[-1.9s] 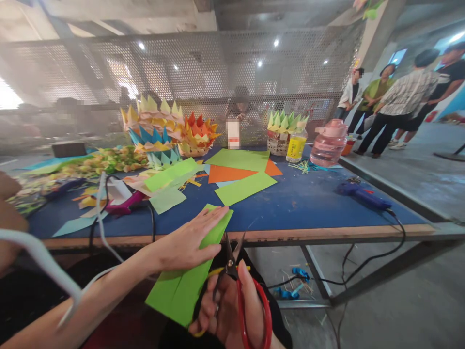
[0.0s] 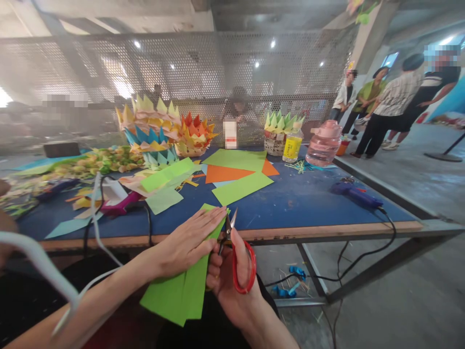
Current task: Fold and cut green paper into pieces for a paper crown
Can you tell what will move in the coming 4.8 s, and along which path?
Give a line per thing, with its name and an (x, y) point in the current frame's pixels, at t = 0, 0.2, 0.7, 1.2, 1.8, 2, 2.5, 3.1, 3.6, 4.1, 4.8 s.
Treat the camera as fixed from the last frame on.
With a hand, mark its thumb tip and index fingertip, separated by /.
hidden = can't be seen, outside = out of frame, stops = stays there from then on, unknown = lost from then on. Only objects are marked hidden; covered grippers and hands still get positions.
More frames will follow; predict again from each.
red and yellow scissors: (229, 241) (230, 244) (230, 244) (234, 246) (226, 270) (227, 266) (232, 263) (236, 264) (251, 260) (254, 259) (273, 253)
folded green paper sheet: (175, 280) (174, 281) (172, 282) (171, 283) (178, 277) (180, 271) (189, 260) (192, 262) (207, 249) (229, 246) (216, 245)
narrow green paper strip: (199, 269) (197, 270) (195, 272) (198, 270) (210, 238) (209, 231) (179, 141) (150, 175) stops
left hand: (214, 238)/(228, 213) (214, 239)/(229, 212) (212, 239)/(229, 212) (213, 234)/(229, 213) (209, 208)/(222, 213) (206, 204)/(213, 216) (173, 146)/(179, 148) (202, 209)/(205, 200) (190, 252)/(201, 242) (214, 248)/(220, 236) (211, 228)/(216, 226)
right hand: (234, 229)/(215, 248) (240, 234)/(218, 244) (240, 233)/(222, 250) (237, 242)/(218, 250) (193, 285)/(208, 258) (196, 280)/(207, 274) (199, 280)/(213, 273) (207, 279)/(219, 270) (223, 272)/(233, 261) (234, 278)/(236, 262) (249, 258)/(251, 252)

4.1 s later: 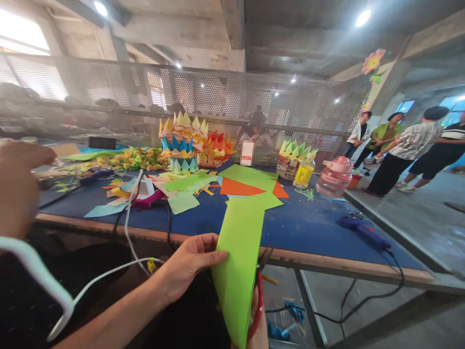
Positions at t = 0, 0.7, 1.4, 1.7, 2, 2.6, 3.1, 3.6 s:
red and yellow scissors: (259, 275) (281, 269) (275, 271) (270, 272) (288, 268) (293, 265) (286, 262) (265, 261)
folded green paper sheet: (240, 257) (231, 252) (230, 254) (236, 261) (240, 247) (238, 247) (248, 268) (233, 284)
left hand: (231, 254)/(234, 246) (229, 236)/(232, 235) (232, 238)/(233, 235) (256, 288)/(251, 243) (232, 255)/(232, 240) (222, 241)/(230, 236) (224, 243)/(223, 206) (204, 273)/(226, 204)
right hand: (241, 288)/(241, 275) (260, 269)/(259, 266) (248, 272)/(254, 273) (237, 280)/(247, 267) (257, 267)/(262, 259) (264, 265)/(269, 258) (260, 268)/(262, 264) (251, 280)/(254, 274)

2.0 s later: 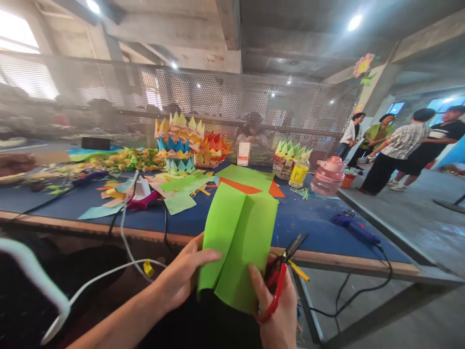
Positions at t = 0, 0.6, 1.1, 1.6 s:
red and yellow scissors: (283, 264) (287, 261) (281, 257) (260, 257)
folded green paper sheet: (236, 244) (235, 245) (244, 265) (229, 280)
left hand: (228, 252)/(229, 238) (219, 239)/(226, 235) (220, 241)/(219, 205) (201, 270)/(222, 203)
right hand: (252, 263)/(257, 256) (260, 261)/(265, 255) (255, 264)/(258, 260) (247, 276)/(250, 270)

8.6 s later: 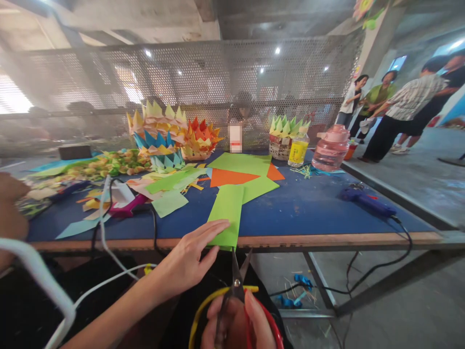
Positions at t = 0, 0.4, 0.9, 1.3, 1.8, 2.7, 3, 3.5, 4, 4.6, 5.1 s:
red and yellow scissors: (237, 291) (233, 279) (235, 271) (238, 269) (231, 287) (234, 272) (238, 271) (236, 273) (235, 270) (237, 263) (240, 258)
folded green paper sheet: (226, 215) (226, 214) (227, 213) (227, 214) (222, 227) (221, 228) (222, 229) (219, 235) (217, 240) stops
left hand: (215, 244)/(232, 224) (214, 248)/(235, 222) (232, 250)/(237, 220) (225, 244)/(235, 222) (204, 259)/(230, 240) (205, 250)/(232, 232) (203, 252)/(231, 234) (198, 268)/(230, 244) (232, 231)/(240, 214) stops
right hand: (237, 298)/(218, 292) (244, 267)/(208, 290) (246, 257)/(210, 281) (254, 256)/(217, 281) (243, 283)/(203, 302) (246, 261)/(211, 284) (249, 263)/(216, 284) (248, 260)/(206, 278) (243, 260)/(209, 277) (251, 249)/(213, 270) (256, 245)/(222, 267)

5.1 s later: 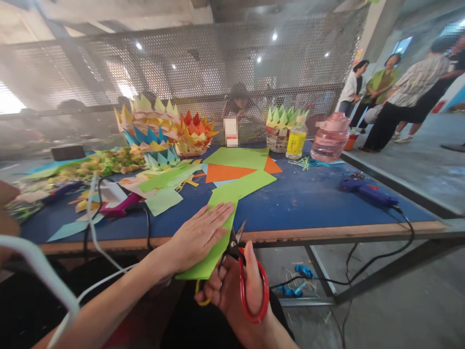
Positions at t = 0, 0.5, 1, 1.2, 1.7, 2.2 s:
red and yellow scissors: (234, 255) (240, 250) (248, 267) (248, 272) (247, 272) (250, 276)
left hand: (226, 230)/(235, 209) (227, 230)/(235, 210) (227, 228)/(234, 207) (224, 225)/(230, 204) (195, 237)/(201, 229) (194, 259)/(203, 267)
right hand: (251, 241)/(216, 265) (256, 235)/(224, 254) (234, 267)/(225, 276) (226, 278)/(226, 274) (222, 278)/(224, 273) (224, 282)/(226, 277)

